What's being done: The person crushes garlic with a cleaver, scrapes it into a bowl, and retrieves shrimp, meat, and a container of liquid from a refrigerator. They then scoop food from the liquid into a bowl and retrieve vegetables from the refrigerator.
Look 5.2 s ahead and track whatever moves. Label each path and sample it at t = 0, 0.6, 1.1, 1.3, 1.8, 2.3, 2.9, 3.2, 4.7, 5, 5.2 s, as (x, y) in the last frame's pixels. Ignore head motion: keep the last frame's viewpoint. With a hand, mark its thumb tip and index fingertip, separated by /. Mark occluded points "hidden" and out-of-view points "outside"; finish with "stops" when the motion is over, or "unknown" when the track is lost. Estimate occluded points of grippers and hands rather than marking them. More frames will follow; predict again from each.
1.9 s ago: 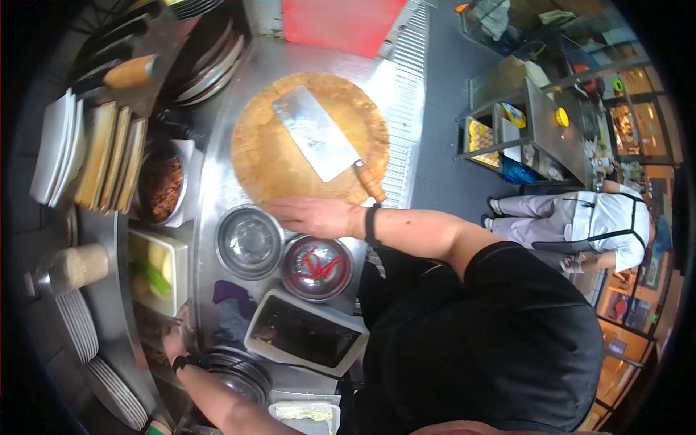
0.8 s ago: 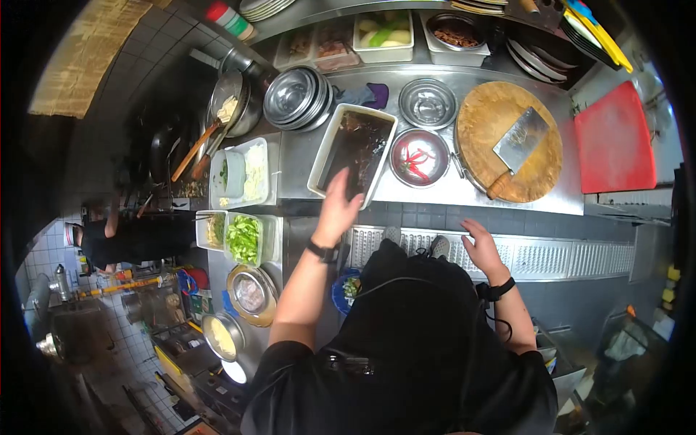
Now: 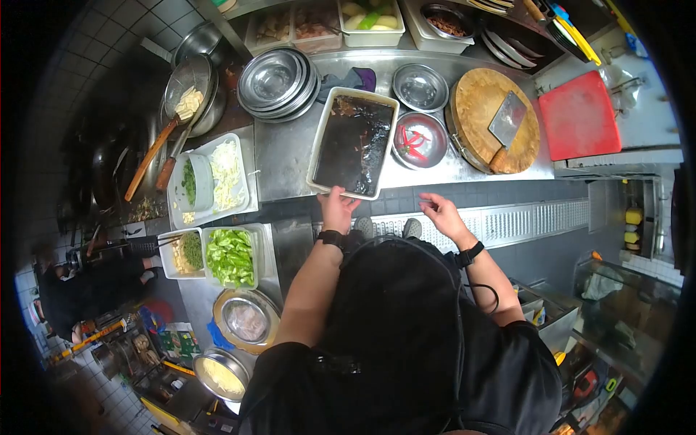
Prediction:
white tub of dark liquid: (353, 144) (336, 163) (327, 166) (319, 170) (309, 181) (315, 193) (431, 179) (543, 222) (613, 214) stops
left hand: (342, 188)/(333, 186) (300, 198)/(298, 197) (309, 207)/(313, 205) (314, 205)/(318, 203) (311, 215)/(309, 204) (304, 233)/(305, 216) (394, 224)/(398, 194) (519, 237)/(513, 229) (609, 210)/(608, 210) (612, 220)/(610, 213) (612, 227)/(609, 216)
right hand: (423, 208)/(421, 197) (407, 175)/(405, 167) (393, 166)/(387, 167) (383, 186)/(376, 191) (395, 205)/(382, 200) (405, 205)/(394, 195) (491, 236)/(473, 216) (552, 274)/(543, 259) (650, 244)/(644, 242) (652, 209)/(649, 205) (652, 180)/(649, 174)

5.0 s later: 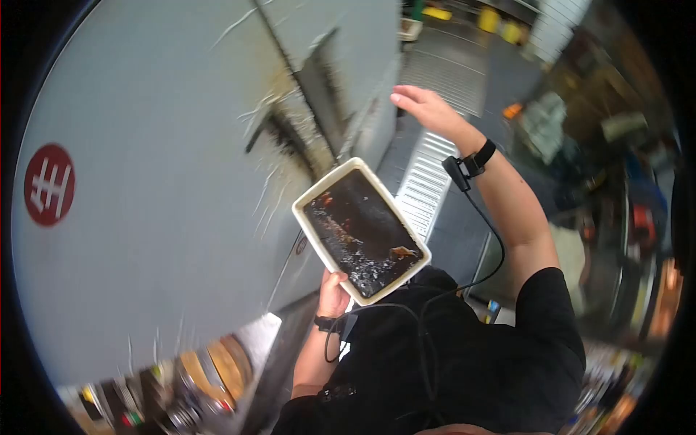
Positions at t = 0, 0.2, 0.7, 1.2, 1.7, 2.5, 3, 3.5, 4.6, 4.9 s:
white tub of dark liquid: (361, 231) (356, 233) (358, 234) (392, 144) (402, 70) (362, 44) (344, 41) (355, 32) stops
upper refrigerator door: (343, 60) (343, 60) (358, 62) (484, 47) (486, 41) outside stops
white plastic lid: hidden hidden hidden (308, 54) (308, 54) (308, 54) (316, 48) (346, 23) (340, 39) (349, 32)
left hand: (344, 275)/(343, 255) (355, 280)/(349, 259) (356, 280)/(351, 260) (373, 185)/(372, 180) (390, 99)/(390, 95) (366, 66)/(366, 72) (315, 64)/(313, 54) (351, 33)/(348, 29) (357, 59)/(351, 49) (303, 68)/(285, 77)
right hand: (391, 99)/(394, 90) (324, 76)/(331, 69) (367, 87)/(370, 82) (531, 103)/(516, 94) (510, 123)/(507, 120) (387, 61)/(384, 70) (360, 51)/(362, 64) (377, 33)/(369, 43) (361, 42)/(365, 48) (343, 40)/(343, 47)

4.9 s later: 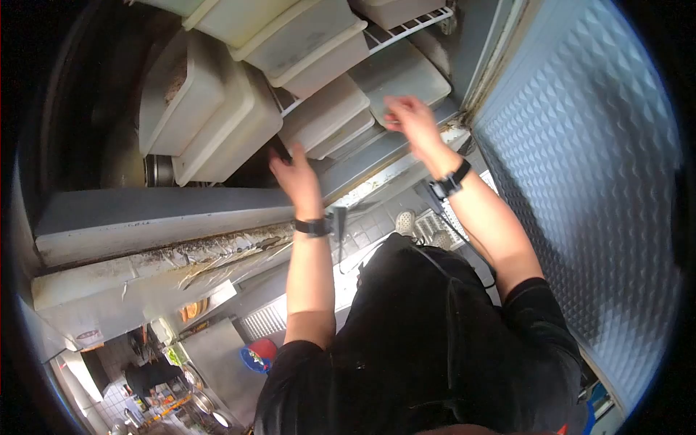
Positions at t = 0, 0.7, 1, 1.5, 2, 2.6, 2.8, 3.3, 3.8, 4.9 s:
white lidded plastic box: (326, 116) (330, 115) (328, 118) (348, 110) (389, 81) (405, 68) (401, 65) stops
white lidded plastic box: (232, 128) (232, 128) (232, 128) (232, 128) (232, 128) (232, 128) (232, 128) (232, 128) (225, 135) (353, 214)
open plastic tub of minced meat: (181, 96) (181, 96) (181, 96) (181, 96) (181, 96) (181, 96) (181, 96) (181, 96) (173, 88) (228, 103)
left hand: (297, 145)/(275, 143) (286, 135)/(279, 123) (296, 143)/(291, 136) (316, 134)/(309, 137) (356, 99)/(352, 97) (372, 79)/(370, 81) (366, 74)/(367, 72) (221, 174)/(179, 169) (170, 134)/(153, 125) (224, 139)/(218, 140)
right hand: (389, 100)/(390, 104) (355, 88)/(362, 93) (359, 93)/(366, 97) (388, 92)/(394, 94) (443, 76)/(440, 81) (433, 87)/(434, 87) (427, 85)/(430, 83) (354, 126)/(352, 123) (223, 112)/(241, 125) (426, 243)/(407, 222)

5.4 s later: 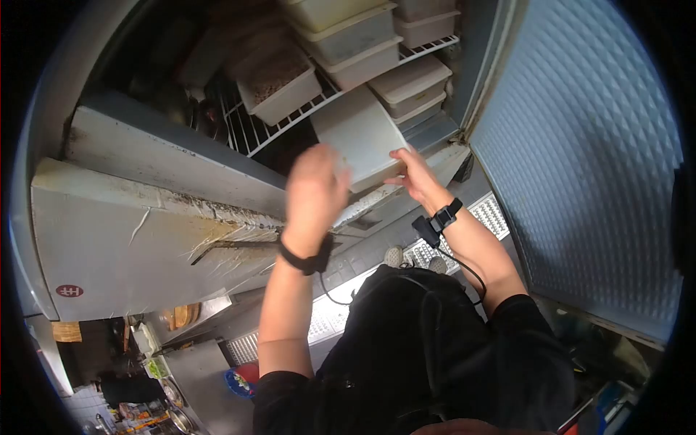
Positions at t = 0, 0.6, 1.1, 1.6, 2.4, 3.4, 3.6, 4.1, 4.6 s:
upper refrigerator door: (576, 169) (576, 169) (583, 181) (569, 192) (315, 91) stops
white lidded plastic box: (359, 136) (361, 116) (346, 116) (346, 116) hidden hidden hidden hidden hidden
lower refrigerator door: (391, 201) (391, 201) (391, 201) (391, 201) (392, 205) (492, 211) (490, 212) (483, 204) (487, 202)
left hand: (344, 172)/(331, 146) (342, 140)/(345, 120) (383, 237)/(374, 213) (314, 301)/(302, 290) (275, 368)/(266, 362) (417, 262)/(410, 256) (414, 234)/(404, 230) (408, 177)/(393, 173) (403, 177)/(395, 178)
right hand: (395, 151)/(390, 144) (471, 243)/(467, 245) (570, 306)/(566, 292) (534, 298)/(526, 287) (348, 226)/(354, 218) (546, 245)/(550, 243) (548, 242)/(553, 240) stops

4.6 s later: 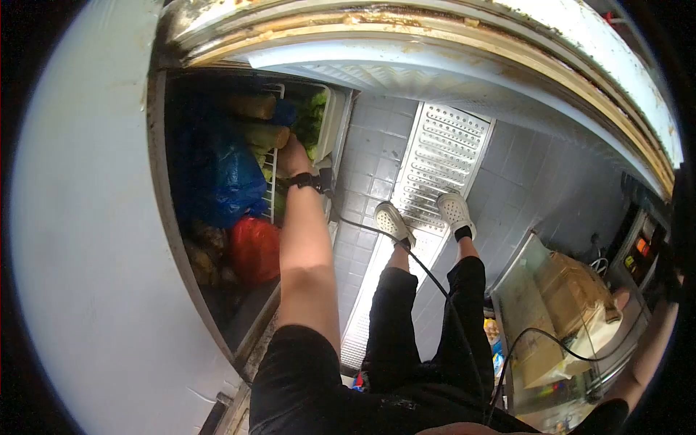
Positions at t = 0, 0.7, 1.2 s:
lower refrigerator door: (457, 63) (472, 71) (484, 64)
bunch of green vegetable stalks: (309, 125) (316, 177) (318, 186)
left hand: (291, 134)/(288, 142) (317, 186)/(300, 179) (318, 205)/(313, 197)

